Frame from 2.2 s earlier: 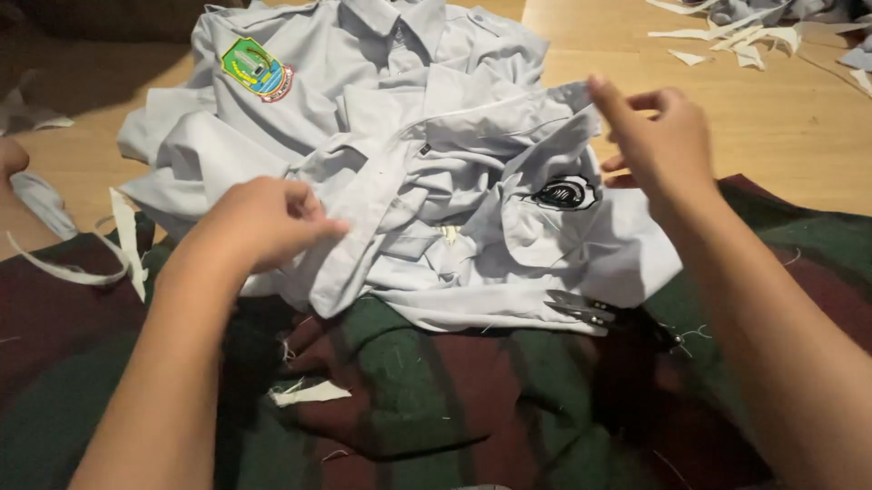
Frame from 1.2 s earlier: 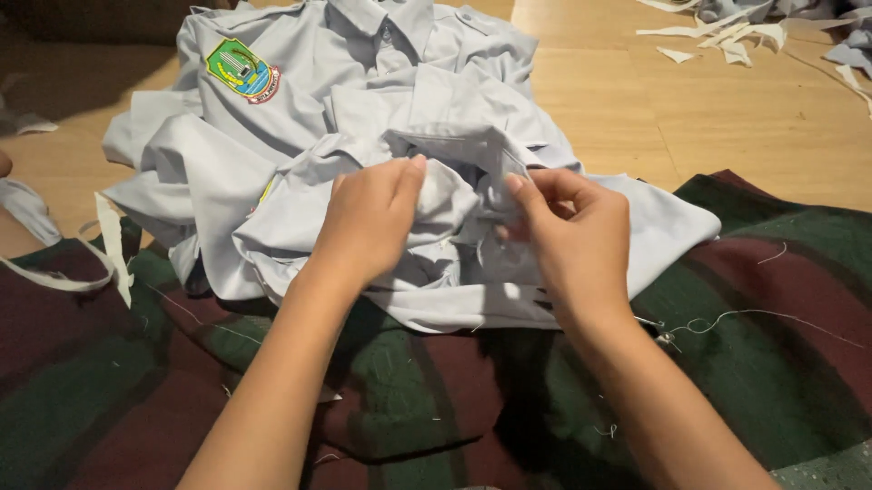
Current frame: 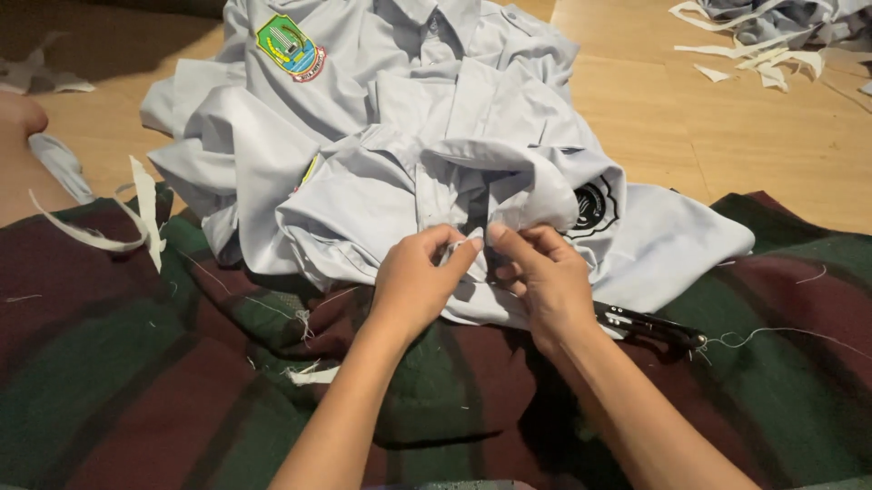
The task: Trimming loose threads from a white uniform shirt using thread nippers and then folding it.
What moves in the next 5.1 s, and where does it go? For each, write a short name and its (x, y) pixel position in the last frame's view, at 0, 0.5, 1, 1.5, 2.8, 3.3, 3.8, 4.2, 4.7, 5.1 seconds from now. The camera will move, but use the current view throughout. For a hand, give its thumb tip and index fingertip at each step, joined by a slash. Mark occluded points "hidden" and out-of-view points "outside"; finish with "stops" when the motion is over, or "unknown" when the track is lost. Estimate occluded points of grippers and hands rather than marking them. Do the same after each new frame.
left hand: (472, 249)/(470, 261) (471, 243)/(468, 239) (473, 243)/(471, 245) (468, 246)/(461, 239) (470, 256)/(466, 272) (475, 256)/(467, 266) (477, 247)/(467, 257) (473, 249)/(470, 256) (473, 247)/(467, 258) (471, 246)/(466, 268)
right hand: (493, 232)/(507, 239) (479, 248)/(482, 248) (483, 248)/(480, 254) (489, 252)/(483, 258) (486, 270)/(494, 279) (491, 264)/(486, 266) (498, 256)/(505, 275) (499, 267)/(495, 268) (491, 269)/(494, 278) (483, 271)/(497, 259)

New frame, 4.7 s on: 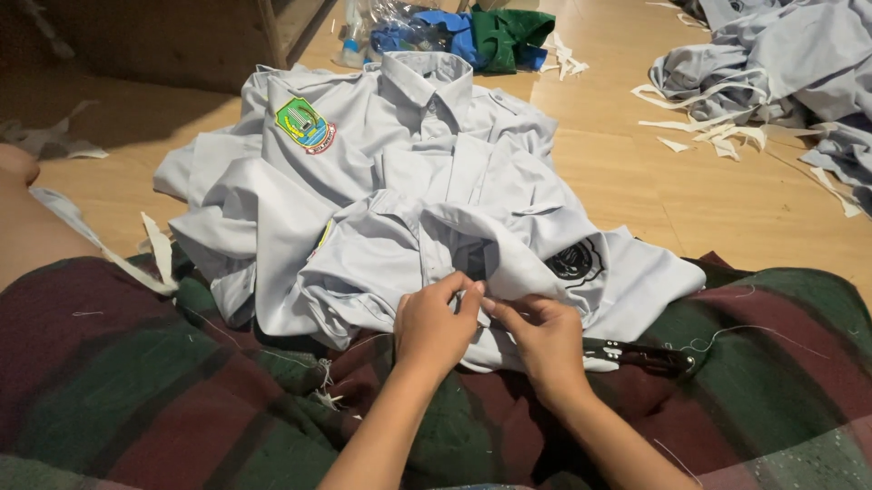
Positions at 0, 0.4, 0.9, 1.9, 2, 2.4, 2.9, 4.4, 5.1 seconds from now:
left hand: (477, 290)/(472, 301) (476, 290)/(471, 309) (492, 275)/(466, 327) (478, 288)/(465, 320) (478, 290)/(466, 318) (509, 279)/(465, 328) (478, 280)/(459, 319) (486, 308)/(475, 313) (484, 291)/(475, 306)
right hand: (493, 309)/(496, 318) (487, 311)/(498, 301) (480, 332)/(493, 315) (507, 316)/(510, 303) (510, 320)/(512, 306) (494, 337)/(496, 285) (498, 325)/(510, 313) (497, 309)/(493, 314) (495, 290)/(494, 298)

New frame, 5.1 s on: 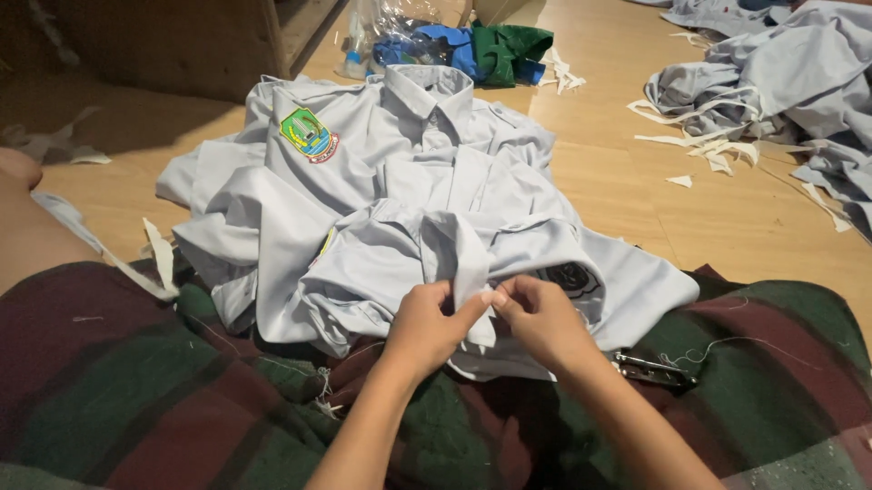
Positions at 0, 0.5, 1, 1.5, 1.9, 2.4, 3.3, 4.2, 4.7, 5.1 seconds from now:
left hand: (485, 301)/(476, 316) (474, 306)/(471, 315) (474, 307)/(466, 326) (472, 315)/(460, 333) (479, 318)/(454, 323) (484, 312)/(459, 326) (472, 263)/(458, 252) (457, 204)/(428, 201) (433, 221)/(395, 152) (491, 276)/(458, 288)
right hand: (495, 300)/(494, 308) (491, 305)/(490, 311) (491, 321)/(497, 327) (493, 325)/(492, 327) (494, 323)/(493, 311) (489, 323)/(491, 317) (507, 285)/(504, 288) (491, 272)/(511, 291) (502, 266)/(499, 268) (509, 256)/(497, 256)

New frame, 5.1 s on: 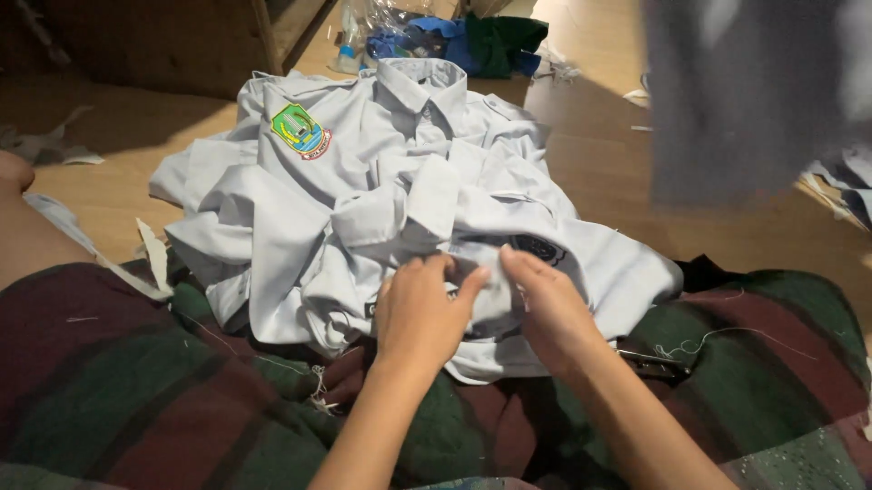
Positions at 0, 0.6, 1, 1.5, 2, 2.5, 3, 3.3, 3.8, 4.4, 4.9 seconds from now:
left hand: (482, 270)/(451, 282) (463, 282)/(435, 287) (467, 268)/(437, 288) (471, 275)/(430, 281) (464, 272)/(446, 297) (486, 275)/(456, 285) (470, 258)/(447, 200) (454, 244)/(452, 227) (448, 185)/(444, 217) (435, 257)/(431, 260) (439, 261)/(432, 259)
right hand: (500, 249)/(489, 250) (491, 284)/(517, 258) (481, 284)/(484, 282) (496, 283)/(498, 281) (489, 283)/(489, 269) (488, 270)/(497, 228) (511, 287)/(505, 256) (495, 255)/(501, 229) (515, 229)/(517, 237) (531, 248)/(541, 229) (482, 273)/(500, 254)

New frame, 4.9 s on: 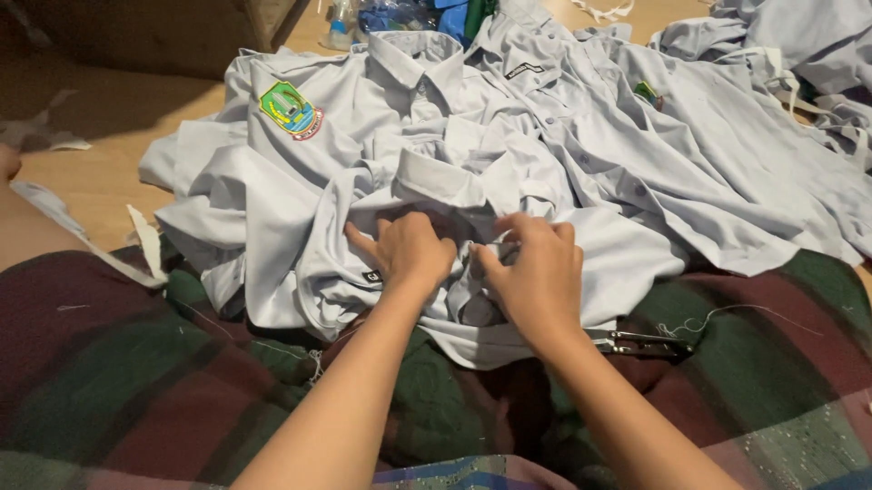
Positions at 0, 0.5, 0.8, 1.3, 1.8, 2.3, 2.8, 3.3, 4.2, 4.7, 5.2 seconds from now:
black thread nippers: (640, 344) (640, 344) (640, 344) (618, 334) (534, 228) (488, 237) (484, 237) (484, 234) (476, 242) (469, 252) (476, 254)
left hand: (434, 243)/(428, 242) (490, 231)/(493, 194) (508, 200)/(499, 202) (509, 210)/(499, 207) (481, 224)/(476, 238) (468, 231)/(467, 243) (467, 232)/(468, 239) (467, 233)/(467, 236) (469, 247)/(467, 252) (476, 262)/(469, 259) (478, 264)/(473, 263)
right hand: (478, 255)/(497, 235) (520, 211)/(521, 212) (544, 202)/(533, 208) (616, 363)/(599, 334) (536, 245)/(531, 217) (502, 238)/(491, 218) (498, 237)/(483, 223) (499, 238)/(484, 225) (501, 247)/(476, 228) (509, 245)/(478, 235) (514, 249)/(482, 245)

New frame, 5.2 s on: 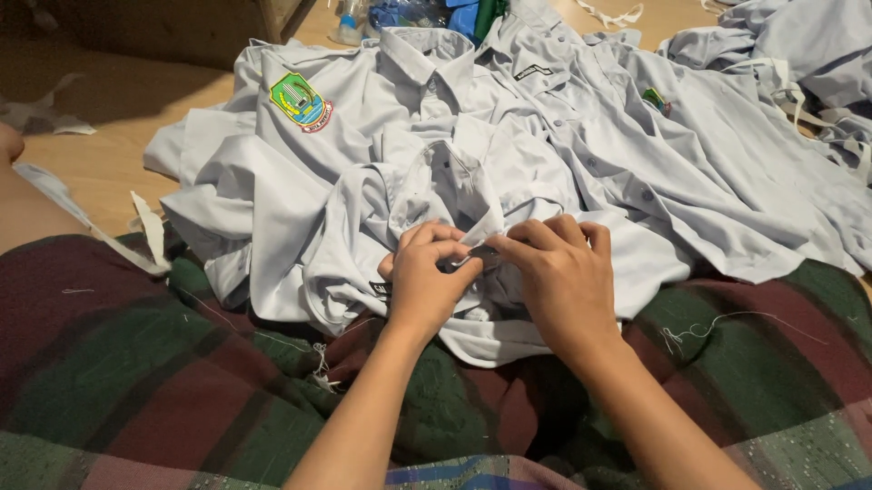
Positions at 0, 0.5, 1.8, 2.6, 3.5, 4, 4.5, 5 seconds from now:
black thread nippers: (485, 252) (557, 227) (597, 255) hidden (606, 283) stops
left hand: (484, 262)/(479, 261) (486, 247)/(480, 256) (459, 216)/(441, 196) (472, 237)/(463, 239) (458, 262)/(440, 262) (469, 257)/(467, 254) stops
right hand: (521, 249)/(489, 243) (558, 243)/(550, 219) (567, 253)/(584, 250) (600, 229)/(590, 208) (486, 257)/(492, 258) (495, 261)/(496, 261) (489, 271)/(488, 264) (481, 279)/(486, 265)

